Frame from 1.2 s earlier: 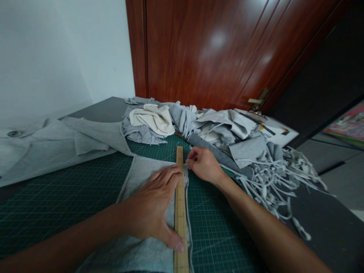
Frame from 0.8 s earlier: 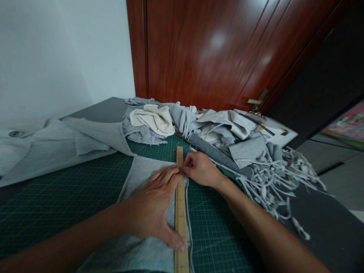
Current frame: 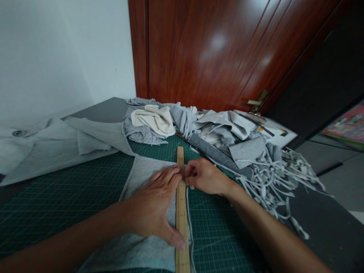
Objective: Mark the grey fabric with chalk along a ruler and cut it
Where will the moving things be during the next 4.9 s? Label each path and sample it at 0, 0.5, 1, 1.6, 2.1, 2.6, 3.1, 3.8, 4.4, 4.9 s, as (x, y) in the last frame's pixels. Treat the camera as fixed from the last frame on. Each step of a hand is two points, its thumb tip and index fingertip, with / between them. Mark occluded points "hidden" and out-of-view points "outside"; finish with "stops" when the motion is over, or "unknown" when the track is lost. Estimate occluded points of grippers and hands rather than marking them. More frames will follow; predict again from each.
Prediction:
blue tailor's chalk: (186, 174) (185, 187) (192, 160) (187, 174) (186, 178) (184, 183) (183, 188) (190, 194) (186, 182) (187, 192)
right hand: (190, 180)/(187, 179) (179, 192)/(187, 188) (188, 163)/(192, 162) (187, 174)/(187, 173) (188, 179)/(187, 181) (189, 183)/(187, 186) (185, 188)/(182, 190) (185, 192)/(191, 190) (189, 183)/(188, 184) (192, 204)/(191, 209)

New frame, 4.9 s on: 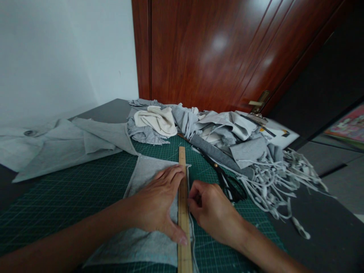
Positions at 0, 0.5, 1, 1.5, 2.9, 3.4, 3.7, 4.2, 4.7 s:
blue tailor's chalk: (189, 190) (190, 202) (191, 218) (193, 205) (190, 209) (196, 197) (191, 192) (193, 186) (191, 192)
wooden ruler: (183, 209) (183, 210) (183, 210) (183, 211) (183, 210) (184, 205) (184, 204) stops
right hand: (193, 201)/(192, 206) (196, 226)/(195, 234) (192, 217)/(196, 222) (192, 205)/(192, 204) (192, 211)/(188, 215) (197, 197)/(196, 201) (193, 195)/(189, 197) (193, 186)/(191, 191) (193, 194)/(189, 193)

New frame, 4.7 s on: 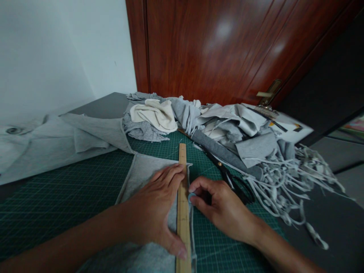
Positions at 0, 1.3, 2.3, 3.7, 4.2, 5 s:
blue tailor's chalk: (192, 197) (189, 216) (194, 172) hidden (199, 184) hidden
wooden ruler: (183, 208) (183, 209) (183, 208) (182, 216) (181, 219) (181, 209)
square grey fabric piece: (147, 216) (147, 216) (147, 216) (147, 216) (147, 216) (152, 201)
left hand: (189, 253)/(194, 176) (188, 254)/(192, 175) (189, 256)/(192, 178) (190, 258)/(190, 176) (188, 262)/(192, 177) (152, 167)/(156, 155)
right hand: (194, 199)/(189, 198) (196, 218)/(197, 229) (188, 174)/(194, 181) (187, 173)/(189, 182) (203, 185)/(206, 195) (181, 212)/(191, 215)

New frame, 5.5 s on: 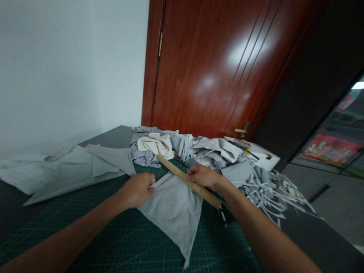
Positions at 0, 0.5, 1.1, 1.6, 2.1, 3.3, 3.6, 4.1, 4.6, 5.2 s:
wooden ruler: (189, 181) (167, 158) (156, 168) stops
square grey fabric piece: (172, 209) (169, 204) (170, 204) (180, 220) (173, 211) (174, 211) (173, 211) (178, 223) (163, 170) (161, 188)
black tailor's scissors: (224, 212) (224, 212) (224, 212) (218, 197) (216, 193) (217, 192) (221, 191) (224, 197) (214, 179) (196, 175)
left hand: (153, 189)/(152, 189) (151, 188)/(152, 184) (158, 195)/(162, 186) (179, 211)/(180, 203) (173, 200)/(173, 195) (175, 197)/(174, 194) (174, 200)/(172, 194) (178, 199)/(178, 202) (171, 163)/(170, 161) (181, 190)/(181, 178)
right hand: (182, 179)/(184, 179) (186, 173)/(187, 170) (194, 181)/(195, 176) (229, 214)/(226, 208) (223, 210)/(223, 207) (219, 206)/(219, 198) (225, 209)/(220, 199) (221, 210)/(230, 212) (203, 184)/(206, 183) (180, 192)/(192, 181)

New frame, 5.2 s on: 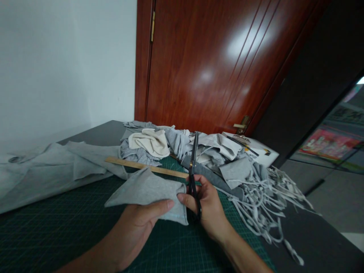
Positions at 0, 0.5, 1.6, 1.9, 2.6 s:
square grey fabric piece: (152, 193) (156, 197) (119, 171) (117, 167) (130, 165)
black tailor's scissors: (192, 178) (194, 180) (170, 208) (167, 210) (172, 209)
left hand: (174, 198)/(175, 181) (182, 209)/(185, 200) (147, 161)/(145, 149) (146, 160)/(137, 145) (163, 163)/(152, 149)
right hand: (174, 199)/(188, 184) (176, 206)/(190, 187) (161, 255)/(161, 224) (149, 262)/(155, 222) (157, 258)/(158, 220)

